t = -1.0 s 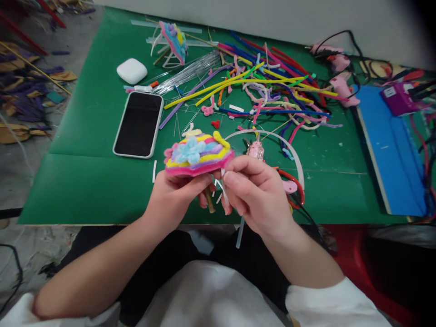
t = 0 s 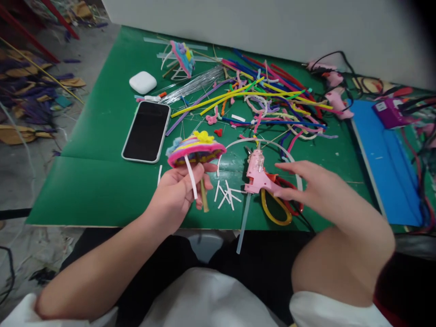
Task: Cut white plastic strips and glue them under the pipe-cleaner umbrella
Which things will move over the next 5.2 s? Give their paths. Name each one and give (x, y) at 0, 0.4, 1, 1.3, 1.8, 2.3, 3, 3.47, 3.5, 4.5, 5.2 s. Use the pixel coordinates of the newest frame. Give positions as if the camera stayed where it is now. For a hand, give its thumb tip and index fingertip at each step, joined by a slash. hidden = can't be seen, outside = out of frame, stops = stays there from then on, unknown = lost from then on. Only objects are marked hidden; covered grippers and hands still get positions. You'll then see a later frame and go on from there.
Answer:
pink hot glue gun: (258, 175) (258, 176) (259, 192) (245, 214) (236, 216) (235, 214) stops
right hand: (272, 188)/(275, 166) (273, 189)/(268, 178) (274, 201)/(268, 187) (255, 216)/(253, 198) (247, 224)/(246, 204) stops

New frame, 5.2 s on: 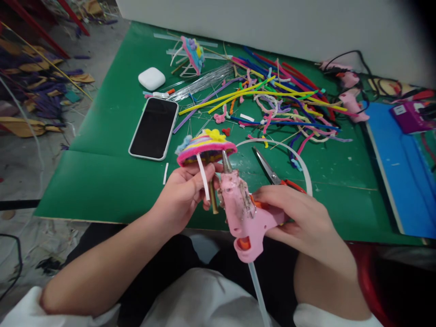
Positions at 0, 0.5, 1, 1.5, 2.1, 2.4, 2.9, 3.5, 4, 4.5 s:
pink hot glue gun: (242, 216) (242, 216) (242, 215) (243, 215) (243, 212) (243, 212) (245, 219) (275, 175) (276, 172) (279, 172)
left hand: (221, 165)/(223, 173) (221, 165)/(223, 173) (220, 165)/(223, 173) (218, 165)/(223, 171) (219, 165)/(222, 171) (219, 164)/(222, 170) (220, 164)/(222, 170) (212, 159)/(217, 168) (215, 159)/(220, 168) (216, 161)/(222, 169)
right hand: (255, 226)/(254, 205) (256, 225)/(255, 206) (256, 224)/(255, 204) (256, 223)/(254, 204) (256, 224)/(255, 202) (257, 225)/(254, 200) (258, 229)/(255, 205) (284, 187)/(284, 175) (276, 187)/(273, 178) (238, 196)/(235, 195)

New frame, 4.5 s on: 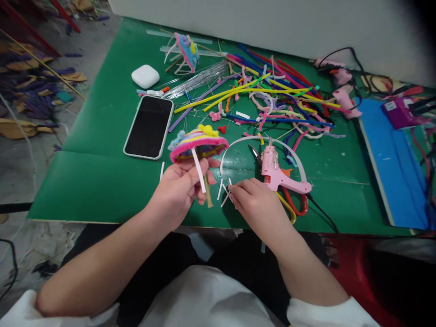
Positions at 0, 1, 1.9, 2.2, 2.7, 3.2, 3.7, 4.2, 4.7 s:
multicolored pipe-cleaner umbrella: (198, 144) (199, 145) (216, 161) stops
white plastic strip: (200, 170) (201, 171) (218, 201) stops
white plastic strip: hidden (237, 180) (244, 191) (244, 191) (244, 193) (244, 193) (244, 193) (247, 197) (248, 196)
left hand: (211, 158)/(217, 167) (212, 159)/(219, 168) (227, 182)/(225, 189) (225, 183)/(223, 191) (228, 184)/(227, 190) (225, 184)/(225, 190) (225, 183)/(226, 187) (223, 183)/(225, 189) (225, 183)/(225, 184)
right hand: (234, 194)/(232, 192) (246, 184)/(238, 177) (242, 181)/(244, 185) stops

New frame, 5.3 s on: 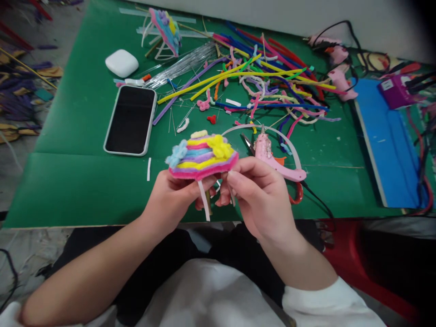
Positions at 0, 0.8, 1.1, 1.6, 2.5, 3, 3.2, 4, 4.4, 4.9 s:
multicolored pipe-cleaner umbrella: (203, 155) (203, 153) (204, 155) (204, 156) (201, 152) (189, 143) (187, 146) (191, 152) (193, 154) (195, 154)
white plastic strip: (204, 200) (206, 198) (205, 200) (206, 202) (201, 194) (175, 190) (177, 192) (188, 193) (192, 193) (195, 193)
white plastic strip: (232, 190) (229, 185) (231, 189) (231, 191) (227, 182) (203, 173) (203, 181) (211, 187) (216, 191) (211, 192)
left hand: (213, 178)/(215, 176) (213, 177)/(212, 183) (214, 178)/(213, 185) (212, 178)/(214, 179) (212, 174)/(216, 178) (204, 165)/(212, 169) (201, 164)/(205, 166) unknown
right hand: (227, 175)/(230, 178) (231, 173)/(230, 176) (230, 176)/(232, 180) (229, 178)/(233, 182) (230, 174)/(228, 177) (224, 174)/(218, 178) (214, 186)/(210, 187) (220, 182)/(213, 172) (215, 184)/(214, 184) (217, 182)/(219, 183)

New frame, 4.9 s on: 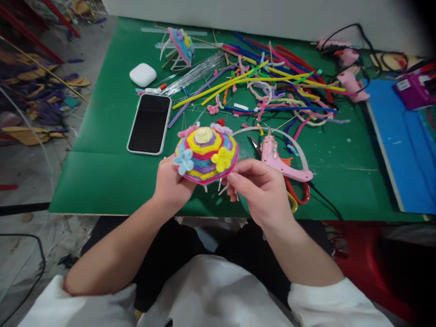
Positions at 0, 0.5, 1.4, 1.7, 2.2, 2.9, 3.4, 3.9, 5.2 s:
multicolored pipe-cleaner umbrella: (206, 153) (209, 154) (193, 135) stops
pink hot glue gun: (271, 154) (271, 154) (271, 154) (271, 160) (277, 157) (228, 215) (227, 207) stops
white plastic strip: (206, 188) (207, 189) (180, 173) (176, 173) (165, 171) (170, 172) stops
white plastic strip: (221, 184) (221, 186) (201, 166) (188, 170) (180, 169) (188, 167) stops
left hand: (203, 171)/(203, 167) (202, 172)/(202, 171) (199, 153)/(205, 150) (201, 151)/(208, 156) (200, 152)/(212, 159) stops
right hand: (227, 176)/(228, 177) (227, 177)/(230, 179) (244, 169)/(240, 164) (274, 178)/(276, 153) (284, 174)/(284, 161) (237, 214)/(235, 192) (236, 209)/(234, 192) (236, 208)/(234, 192) (232, 205)/(238, 192)

